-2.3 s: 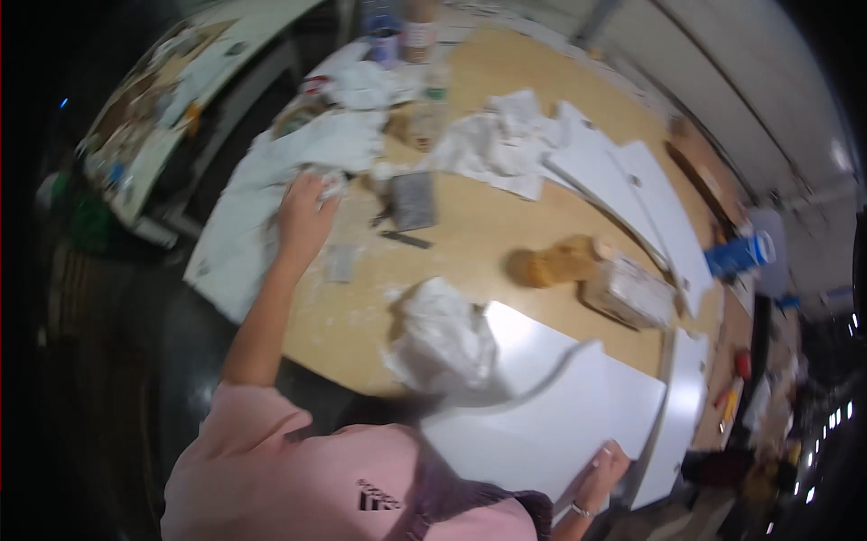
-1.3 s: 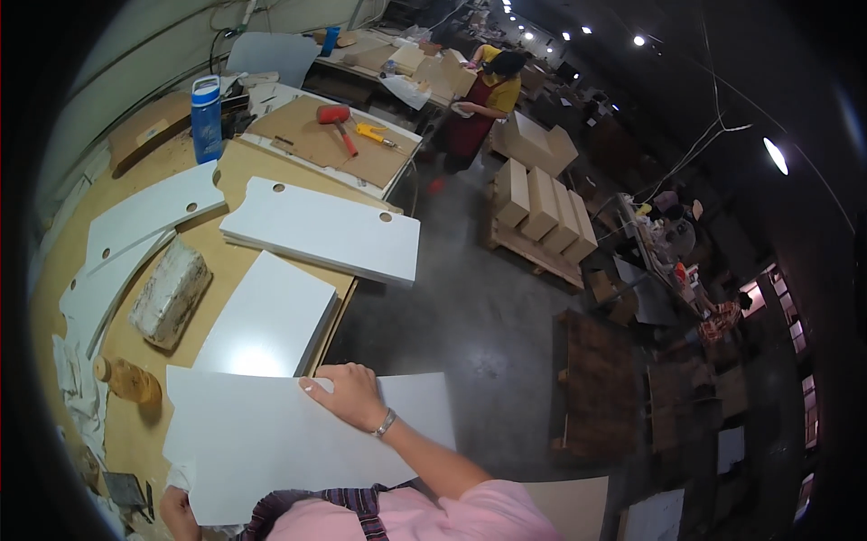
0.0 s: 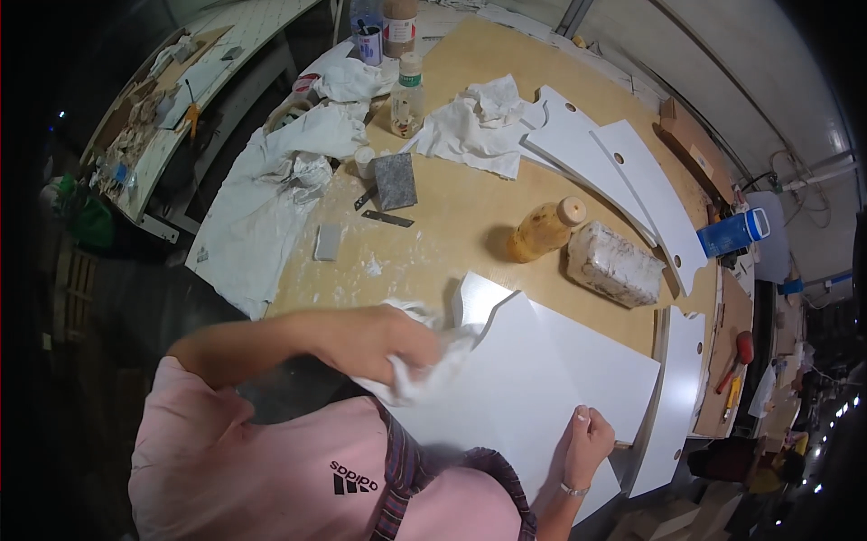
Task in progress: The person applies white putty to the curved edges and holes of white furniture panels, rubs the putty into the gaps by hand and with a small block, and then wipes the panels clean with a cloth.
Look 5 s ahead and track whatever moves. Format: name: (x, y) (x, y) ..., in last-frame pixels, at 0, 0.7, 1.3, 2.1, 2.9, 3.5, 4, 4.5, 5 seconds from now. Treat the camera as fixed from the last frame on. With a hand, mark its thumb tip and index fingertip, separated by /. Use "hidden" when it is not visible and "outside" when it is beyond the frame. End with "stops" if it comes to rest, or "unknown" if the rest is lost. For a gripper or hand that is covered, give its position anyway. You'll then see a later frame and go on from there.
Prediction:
white curved panel with holes: (501, 399) (536, 405) (545, 407) (568, 404) (553, 383) (554, 393) (548, 396) (542, 394) (534, 392)
white wiping cloth: (423, 358) (387, 325) (426, 329) (391, 286) stops
putty-covered metal scraper: hidden hidden hidden hidden (298, 177) (347, 202) (405, 315) (415, 310) (418, 303)
left hand: (399, 379)/(415, 375) (379, 321)/(389, 299) (431, 307)/(433, 296) (450, 403)/(457, 376) (297, 181)/(296, 178) (318, 206)/(321, 208) (371, 298)/(370, 290) (378, 290)/(381, 288) (384, 283)/(381, 279)
right hand: (585, 406)/(590, 429) (599, 426)/(599, 445) (599, 431)/(597, 449) (615, 424)/(607, 440) (611, 411)/(598, 427) (606, 405)/(600, 427) stops

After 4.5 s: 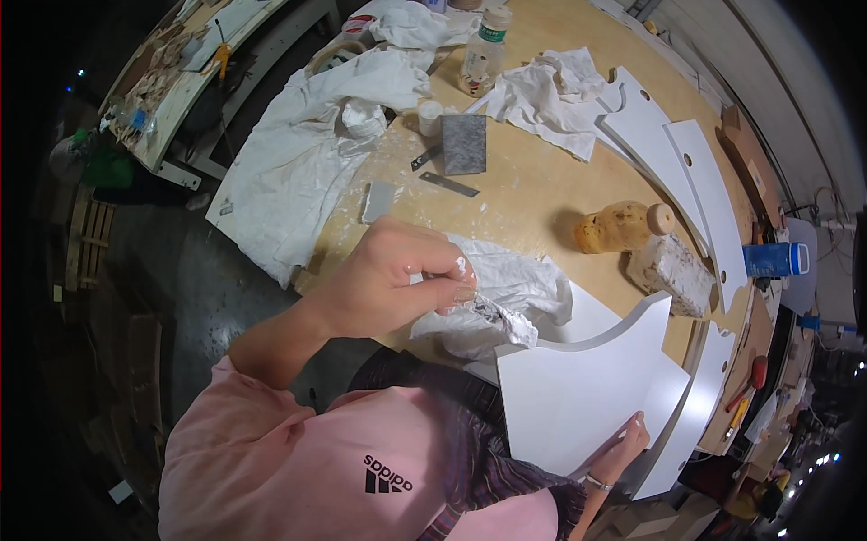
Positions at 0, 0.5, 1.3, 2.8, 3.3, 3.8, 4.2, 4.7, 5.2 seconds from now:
white curved panel with holes: (583, 392) (577, 390) (574, 392) (567, 388) (560, 389) (554, 387) stops
putty-covered metal scraper: (504, 318) (512, 312) (504, 315) (533, 317) (548, 308) (533, 298) (543, 313) (543, 316) (540, 319)
left hand: (460, 288)/(464, 287) (472, 282)/(468, 277) (458, 286)/(464, 282) (497, 287)/(501, 285) (515, 283)/(512, 288) (518, 254)/(536, 251) (536, 271)/(559, 269) (535, 271)/(554, 275) (533, 275)/(550, 278)

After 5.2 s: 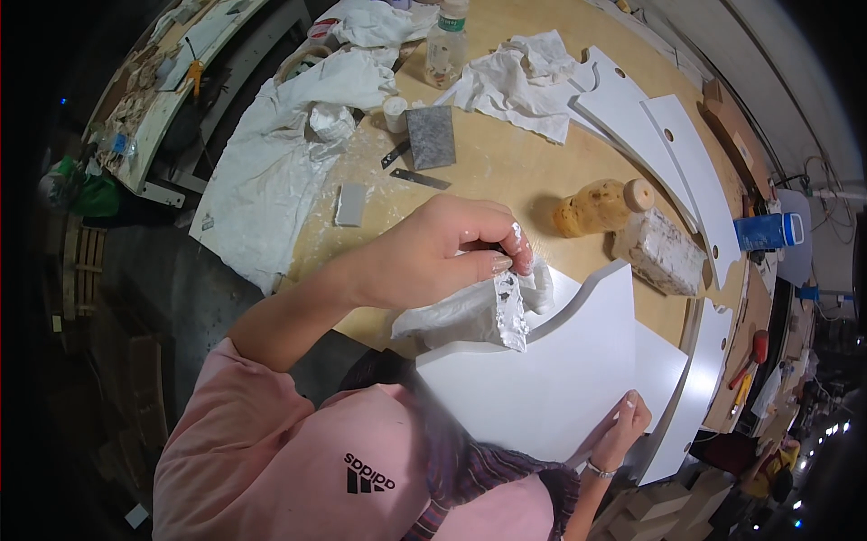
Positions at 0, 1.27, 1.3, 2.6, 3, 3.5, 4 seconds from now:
white curved panel with holes: (539, 379) (536, 380) (536, 380) (540, 369) (554, 372) (521, 368) (559, 364)
white wiping cloth: (463, 311) (463, 311) (463, 311) (481, 273) (454, 270) (527, 240) (482, 242)
putty-covered metal scraper: (509, 310) (525, 298) (529, 300) hidden hidden hidden hidden
left hand: (498, 264)/(516, 266) (506, 252)/(524, 252) (510, 252)/(528, 253) (481, 262)/(497, 240) (397, 287)/(417, 297) (575, 199)/(568, 193) (523, 188)/(509, 180)
right hand: (633, 389)/(621, 418) (630, 394)/(623, 419) (630, 394)/(623, 419) (629, 390)/(625, 417) (631, 400)/(625, 427) (619, 390)/(615, 415) (643, 373)/(628, 398)

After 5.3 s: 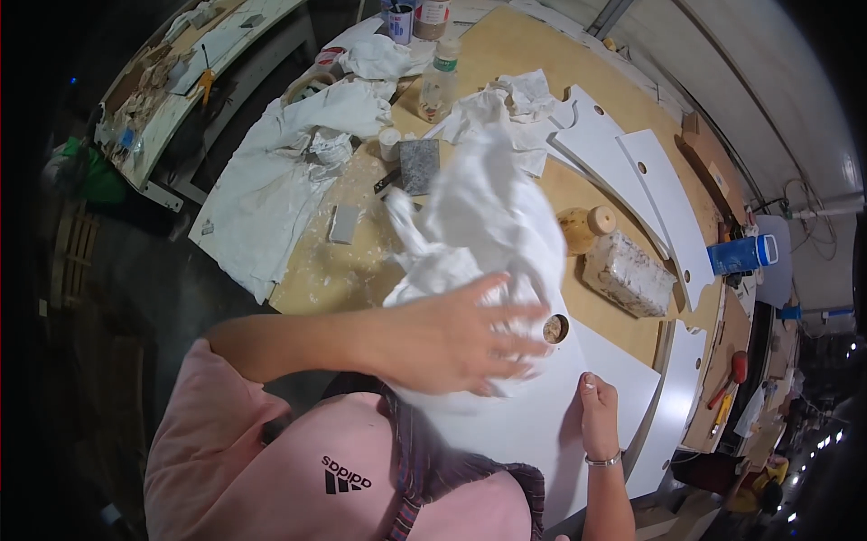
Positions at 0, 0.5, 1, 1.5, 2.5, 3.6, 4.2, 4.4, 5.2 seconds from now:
white curved panel with holes: (515, 403) (493, 394) (516, 347) (504, 335) (510, 337) (511, 335) (519, 334) (542, 358) (544, 421)
white wiping cloth: (477, 243) (464, 262) (406, 241) (491, 338) (490, 442) (515, 348) (396, 256) (373, 286) (382, 287)
left hand: (504, 297)/(530, 274) (522, 342)/(547, 340) (429, 154)/(440, 150) (520, 367)/(541, 329) (508, 485)/(503, 477) (541, 327)/(549, 323) (394, 256)/(407, 240) (421, 265)/(424, 248) (337, 171)/(340, 170)
right hand: (588, 375)/(584, 399) (577, 375)/(575, 396) (585, 324)/(583, 352) (561, 302)/(558, 331) (561, 300)/(558, 318) (592, 282)/(559, 320) (576, 314)/(581, 339) (614, 353)/(613, 377) (612, 418)/(604, 415)

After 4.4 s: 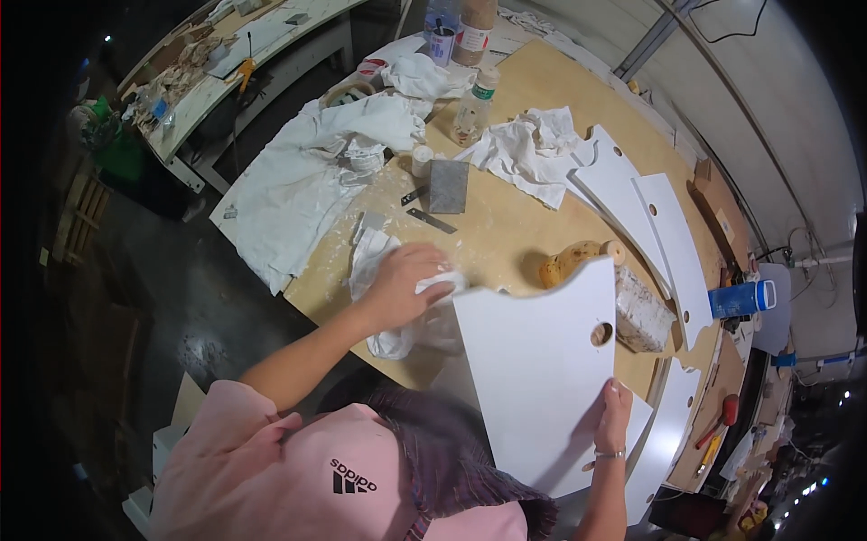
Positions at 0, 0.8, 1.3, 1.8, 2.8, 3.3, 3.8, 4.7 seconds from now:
white curved panel with holes: (542, 379) (538, 440) (520, 438) (533, 436) (512, 415) (501, 415) stops
small light gray sanding block: (371, 223) (371, 223) (371, 223) (371, 223) (369, 217) (355, 204) (462, 247) (481, 291)
left hand: (441, 276)/(445, 261) (369, 178)/(372, 178) (341, 162)/(343, 157) (343, 162)/(344, 158) (376, 226)/(365, 208) (360, 213)/(351, 204) (452, 233)/(477, 232) (453, 299)/(481, 276)
right hand: (611, 379)/(608, 402) (605, 441)/(596, 438) (591, 437)/(590, 431) (595, 437)/(590, 432) (586, 417)/(579, 417) (581, 413)/(575, 414) (587, 411)/(579, 432) (585, 410)/(574, 435)

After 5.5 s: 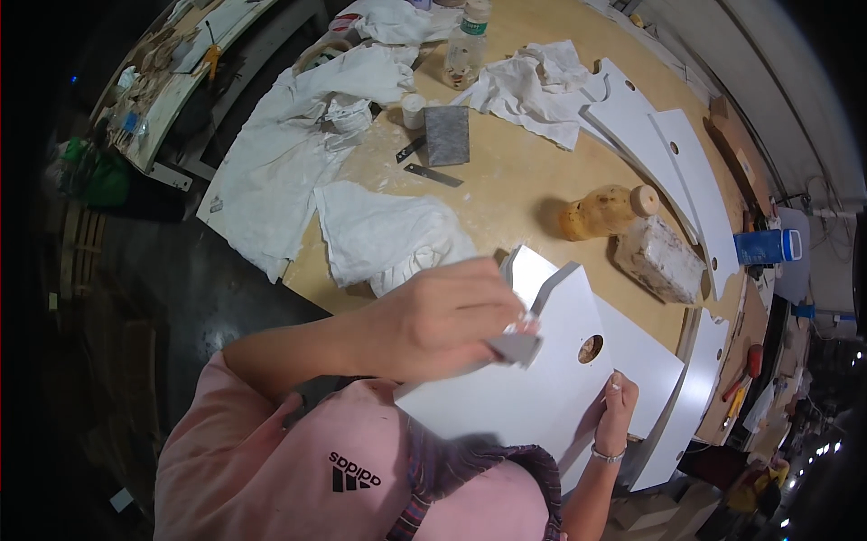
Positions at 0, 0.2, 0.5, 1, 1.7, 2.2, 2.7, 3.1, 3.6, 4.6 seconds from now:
white curved panel with holes: (522, 385) (521, 388) (519, 384) (523, 386) (512, 377) (520, 373) (535, 377) (545, 374) (536, 378) (553, 388)
small light gray sanding block: (515, 346) (521, 343) (540, 315) (541, 344) (541, 281) (442, 344) (433, 334) (406, 359) (395, 372) hidden
left hand: (491, 345)/(535, 320) (497, 337)/(536, 320) (518, 299)/(551, 278) (510, 334)/(551, 316) (516, 282)/(545, 257) (419, 347)/(454, 335) (420, 339)/(455, 315) (408, 357)/(439, 329) (394, 361)/(429, 344) (323, 123)/(324, 112)

